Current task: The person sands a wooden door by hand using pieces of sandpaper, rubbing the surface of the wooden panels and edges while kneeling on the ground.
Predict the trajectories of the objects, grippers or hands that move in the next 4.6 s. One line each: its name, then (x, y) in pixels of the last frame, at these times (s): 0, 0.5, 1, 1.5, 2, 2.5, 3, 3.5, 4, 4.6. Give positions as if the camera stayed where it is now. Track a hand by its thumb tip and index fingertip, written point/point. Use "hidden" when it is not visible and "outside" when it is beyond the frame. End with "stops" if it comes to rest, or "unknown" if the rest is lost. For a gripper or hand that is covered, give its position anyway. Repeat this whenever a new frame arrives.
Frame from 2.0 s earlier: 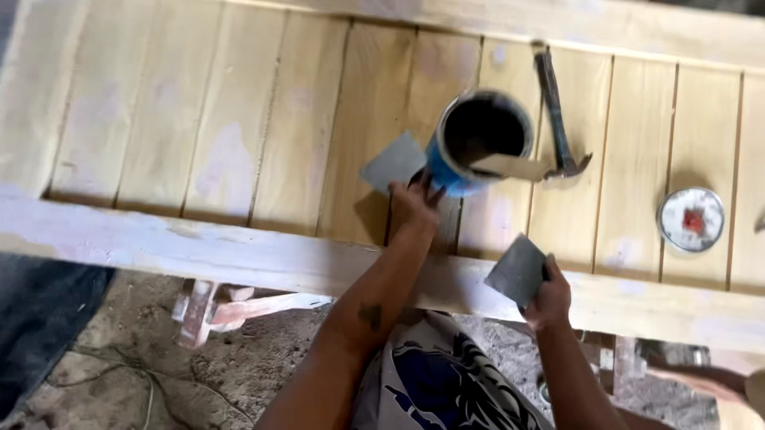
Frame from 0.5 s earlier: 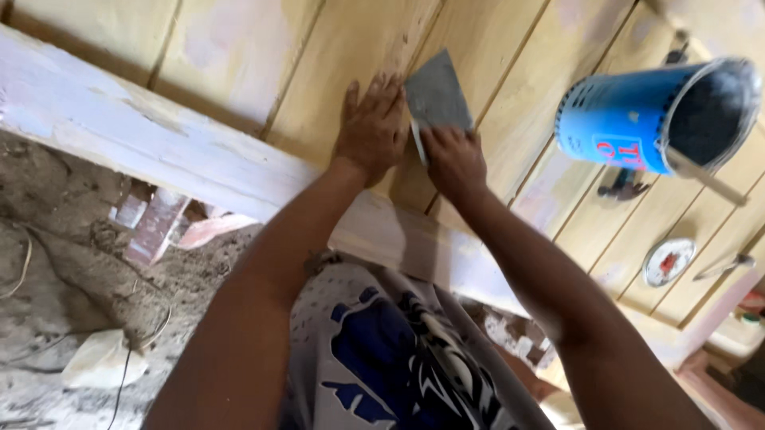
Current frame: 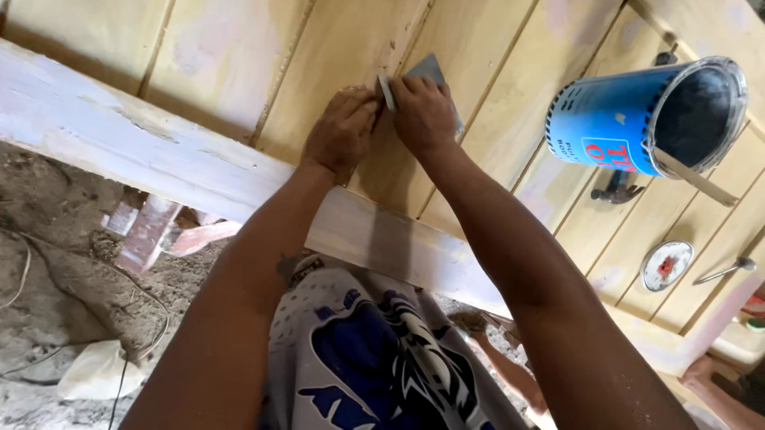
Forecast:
grey metal scraper blade: (428, 76) (420, 59) (423, 71) (416, 106) (419, 152) (416, 161) (401, 160) (418, 142) (427, 143) (452, 143)
grey metal scraper blade: (390, 94) (398, 85) (399, 114) (468, 106) (430, 175) (448, 142) (432, 152) (416, 163) (399, 175) (391, 121)
left hand: (372, 113)/(376, 100) (361, 99)/(368, 87) (366, 104)/(372, 82) (389, 139)/(395, 98) (406, 208)/(409, 164) (402, 222)/(407, 172) (374, 233)/(383, 199) (391, 229)/(392, 193) (398, 228)/(403, 182) (388, 232)/(393, 193)
right hand: (404, 108)/(393, 89) (405, 97)/(406, 81) (411, 128)/(410, 101) (474, 122)/(472, 91) (436, 189)/(438, 170) (452, 155)/(450, 132) (407, 168)/(415, 155) (402, 161)/(403, 156) (409, 181)/(407, 159) (399, 150)/(399, 136)

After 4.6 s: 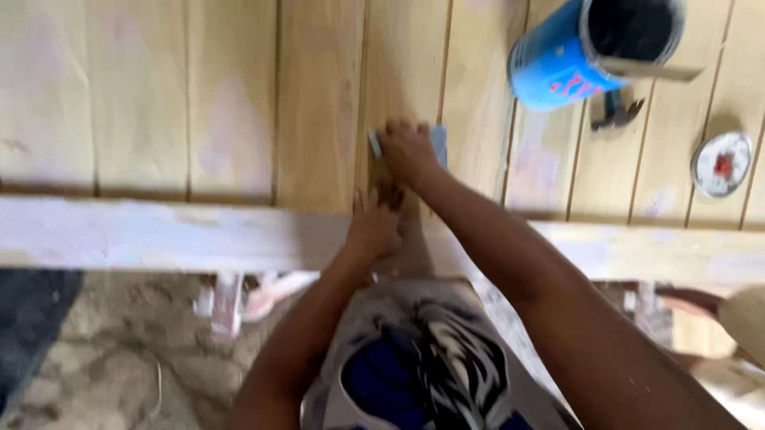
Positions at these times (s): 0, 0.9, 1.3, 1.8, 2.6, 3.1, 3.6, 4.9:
grey metal scraper blade: (433, 145) (407, 152) (407, 163) (397, 178) (406, 166) (401, 153) (396, 140) (382, 135)
grey metal scraper blade: (377, 145) (410, 161) (429, 148) (422, 179) (478, 153) (498, 196) (429, 165) (410, 153)
left hand: (401, 237)/(398, 203) (405, 230)/(408, 190) (405, 237)/(406, 199) (397, 198)/(398, 195) (416, 189)/(410, 163) (414, 158)/(414, 130) (384, 161)/(363, 126) (378, 149)/(376, 147)
right hand: (390, 165)/(388, 154) (421, 164)/(413, 150) (441, 154)/(437, 142) (425, 169)/(417, 161) (493, 141)/(486, 136) (516, 187)/(508, 180) (442, 190)/(431, 167) (426, 168)/(410, 146)

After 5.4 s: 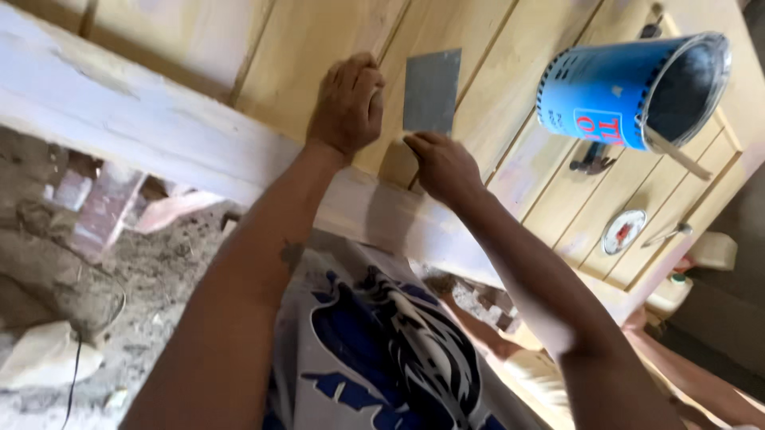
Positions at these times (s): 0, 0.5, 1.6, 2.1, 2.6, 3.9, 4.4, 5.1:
grey metal scraper blade: (432, 91) (432, 91) (432, 91) (374, 159) (385, 146) (387, 172) (361, 151) (578, 296)
grey metal scraper blade: (412, 141) (399, 102) (415, 122) (403, 144) (400, 184) (441, 146) (425, 203) (477, 249)
left hand: (381, 98)/(376, 93) (386, 100)/(382, 91) (382, 119)/(367, 117) (374, 103)/(372, 76) (374, 119)/(384, 104) (368, 189)/(352, 128) (324, 146)/(312, 125) (508, 290)/(520, 281)
right hand: (423, 156)/(411, 138) (409, 118)/(401, 88) (428, 139)/(421, 108) (422, 156)/(411, 128) (398, 194)/(384, 176) (435, 147)/(438, 132) (449, 212)/(458, 195) (566, 283)/(551, 226)

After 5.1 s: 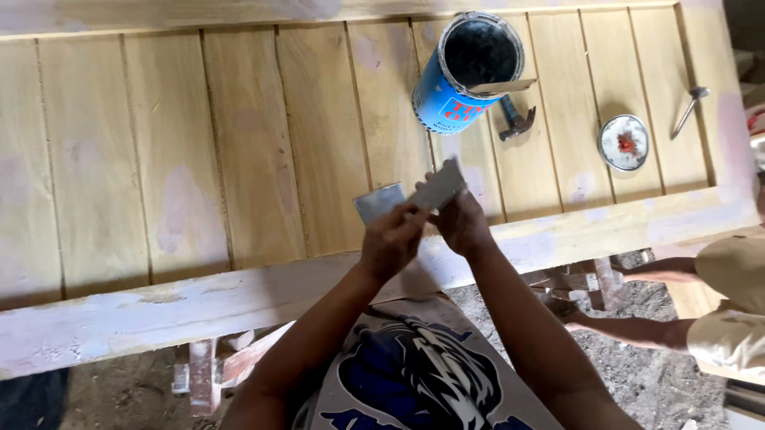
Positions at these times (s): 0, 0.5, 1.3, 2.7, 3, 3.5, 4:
grey metal scraper blade: (438, 189) (455, 204) (476, 222) (366, 170) (378, 186) (372, 169) (356, 188)
grey metal scraper blade: (379, 204) (392, 204) (375, 196) (334, 167) (334, 166) (328, 160) (333, 169)
left hand: (426, 221)/(429, 210) (386, 233)/(372, 192) (377, 218)/(355, 180) (326, 189)/(323, 173) (329, 190)/(315, 164) (324, 188)/(310, 158) (314, 181)/(312, 167)
right hand: (469, 192)/(448, 162) (678, 192)/(685, 174) (483, 218)/(476, 206) (382, 178)/(357, 167) (367, 194)/(350, 183) (359, 178)/(342, 166) (343, 199)/(326, 186)

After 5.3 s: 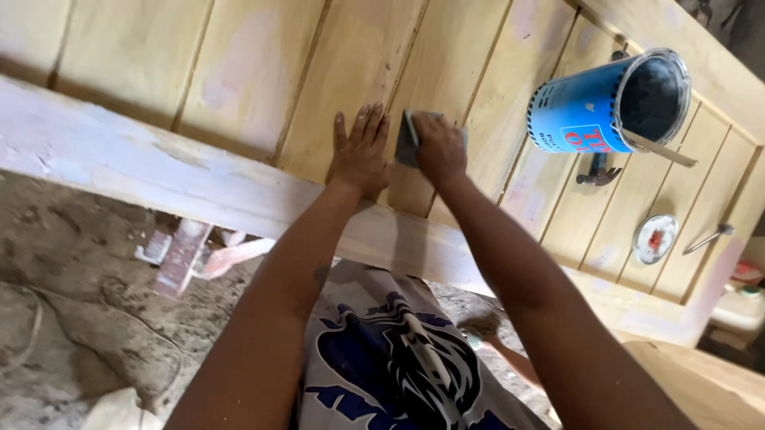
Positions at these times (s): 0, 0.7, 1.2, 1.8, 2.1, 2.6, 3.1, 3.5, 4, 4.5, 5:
grey metal scraper blade: (433, 133) (437, 167) (555, 221) (569, 293) (534, 339) (557, 417) outside outside outside (462, 397) (449, 362)
grey metal scraper blade: (408, 141) (422, 131) (429, 151) (486, 250) (538, 302) (590, 374) (525, 392) (527, 398) (499, 384) (462, 325) (501, 314)
left hand: (391, 162)/(382, 114) (398, 154)/(386, 106) (420, 170)/(418, 113) (492, 228)/(497, 227) (550, 281)/(553, 268) (591, 359)/(597, 331) (530, 382)/(529, 358) (533, 385)/(534, 364) (507, 368)/(510, 351) (463, 305)/(464, 303) (492, 320)/(528, 274)
right hand: (422, 135)/(412, 116) (424, 176)/(415, 147) (591, 211)/(573, 181) (643, 272)/(633, 220) (566, 308)/(588, 261) (609, 378)/(588, 316) (659, 418)/(645, 401) outside/(630, 428) outside/(538, 375) (499, 369)/(471, 347) (454, 388)/(470, 365)

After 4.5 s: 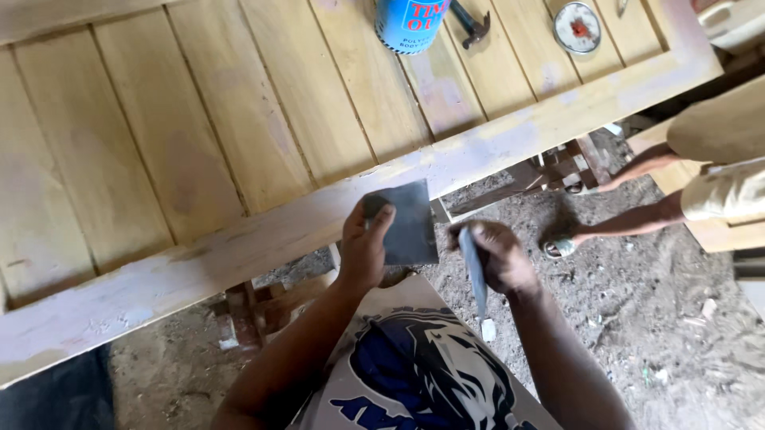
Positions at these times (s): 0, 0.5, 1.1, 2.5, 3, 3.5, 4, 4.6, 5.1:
grey metal scraper blade: (473, 272) (392, 251) (466, 249) (511, 246) (458, 215) (442, 249) (450, 223) (474, 265) (469, 196)
grey metal scraper blade: (403, 223) (378, 194) (455, 172) (508, 198) (425, 176) (430, 176) (420, 175) (501, 206) (462, 199)
left hand: (388, 210)/(393, 208) (370, 202)/(375, 156) (435, 205)/(437, 132) (501, 233)/(510, 155) (408, 163)/(415, 132) (396, 149)/(430, 110) (396, 156)/(412, 108) (479, 232)/(508, 161) (463, 212)/(447, 151)
right hand: (478, 231)/(457, 234) (419, 266)/(400, 242) (475, 256)/(480, 236) (500, 234)/(516, 206) (460, 234)/(455, 211) (453, 251)/(440, 231) (460, 248)/(454, 238) (463, 258)/(473, 241) (464, 207)/(465, 187)

